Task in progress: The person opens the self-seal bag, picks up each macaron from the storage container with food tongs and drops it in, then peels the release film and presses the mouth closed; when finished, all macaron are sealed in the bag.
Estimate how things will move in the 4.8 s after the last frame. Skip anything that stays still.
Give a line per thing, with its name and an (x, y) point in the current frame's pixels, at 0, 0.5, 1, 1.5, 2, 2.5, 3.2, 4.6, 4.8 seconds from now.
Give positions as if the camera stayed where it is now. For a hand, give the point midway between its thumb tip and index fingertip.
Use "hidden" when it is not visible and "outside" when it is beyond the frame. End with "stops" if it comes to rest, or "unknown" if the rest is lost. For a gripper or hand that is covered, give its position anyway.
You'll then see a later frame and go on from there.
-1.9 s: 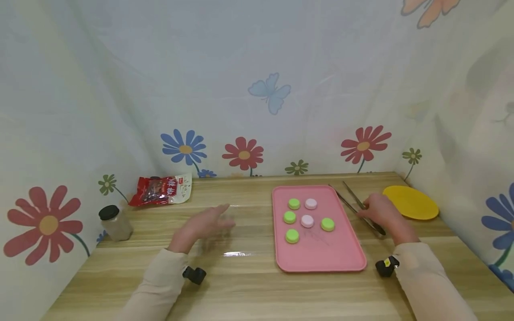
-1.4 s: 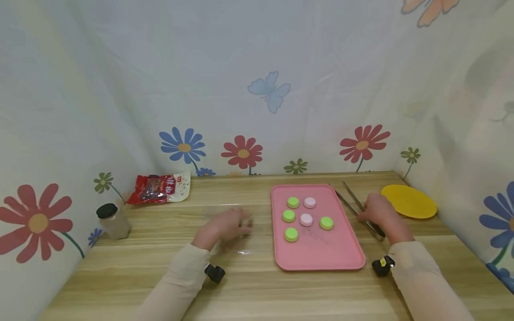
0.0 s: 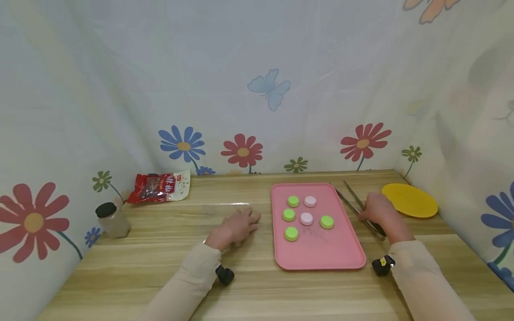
left hand: (255, 218) (257, 220) (256, 218) (259, 220) (260, 220) (258, 218) (258, 219) (254, 210) (253, 207)

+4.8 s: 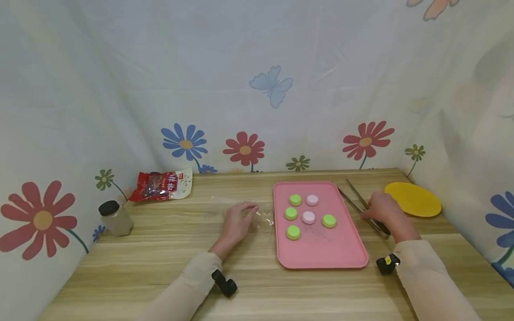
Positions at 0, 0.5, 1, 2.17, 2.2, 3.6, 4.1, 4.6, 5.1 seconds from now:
left hand: (255, 206) (256, 205) (256, 208) (255, 209) (255, 209) (250, 202) (246, 203) (248, 203) (245, 199)

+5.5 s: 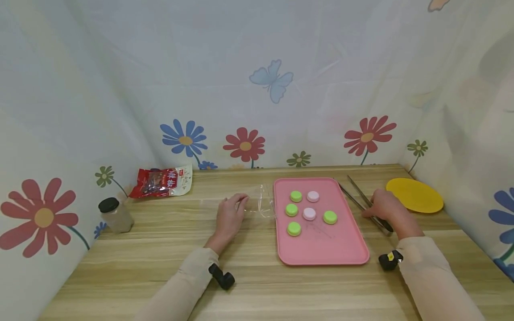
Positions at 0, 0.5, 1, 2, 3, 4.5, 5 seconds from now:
metal food tongs: (363, 204) (367, 198) (366, 197) (344, 200) (341, 201) (269, 210) (265, 211)
left hand: (244, 196) (244, 196) (244, 195) (246, 196) (248, 199) (256, 198) (257, 199)
right hand: (358, 213) (367, 210) (365, 206) (350, 205) (351, 206) (278, 212) (274, 213)

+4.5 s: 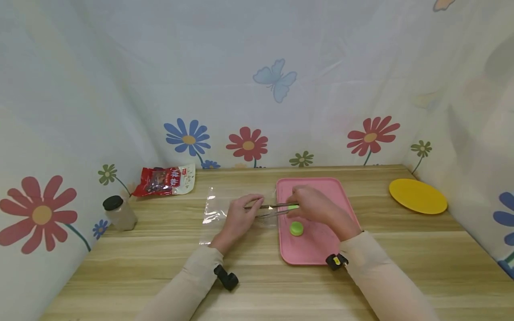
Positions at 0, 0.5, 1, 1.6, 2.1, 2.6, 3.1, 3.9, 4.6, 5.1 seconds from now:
metal food tongs: (271, 210) (268, 210) (264, 210) (263, 211) (262, 212) (261, 214) (259, 214) (307, 200) (329, 196) (331, 196)
right hand: (281, 211) (277, 212) (272, 212) (274, 216) (271, 215) (274, 218) (271, 216) (320, 205) (341, 200) (342, 200)

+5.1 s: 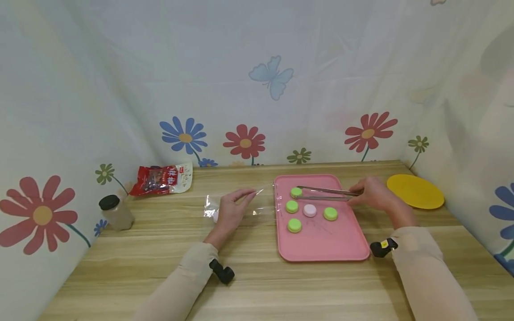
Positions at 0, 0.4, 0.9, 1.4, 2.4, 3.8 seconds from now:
metal food tongs: (328, 193) (328, 195) (330, 192) (316, 196) (273, 204) (261, 198)
green macaron: (296, 193) (296, 192) (297, 189) (280, 197) (243, 203) (227, 196)
right hand: (339, 197) (339, 199) (341, 197) (330, 196) (287, 207) (268, 203)

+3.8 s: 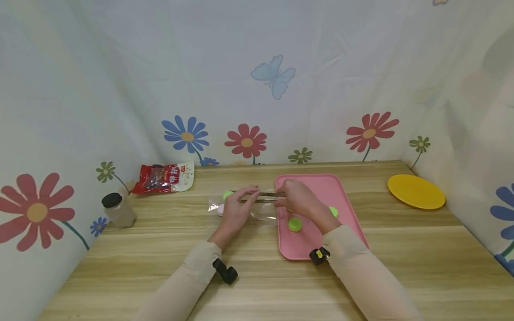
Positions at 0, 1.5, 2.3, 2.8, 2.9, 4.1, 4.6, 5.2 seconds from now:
metal food tongs: (262, 197) (268, 204) (276, 214) (331, 206) (339, 207) (367, 212) (367, 205) (340, 197)
green macaron: (333, 211) (333, 211) (333, 211) (333, 211) (333, 211) (332, 212) (331, 202) (302, 195)
right hand: (269, 203) (284, 208) (290, 212) (344, 207) (352, 208) (382, 212) (382, 207) (353, 201)

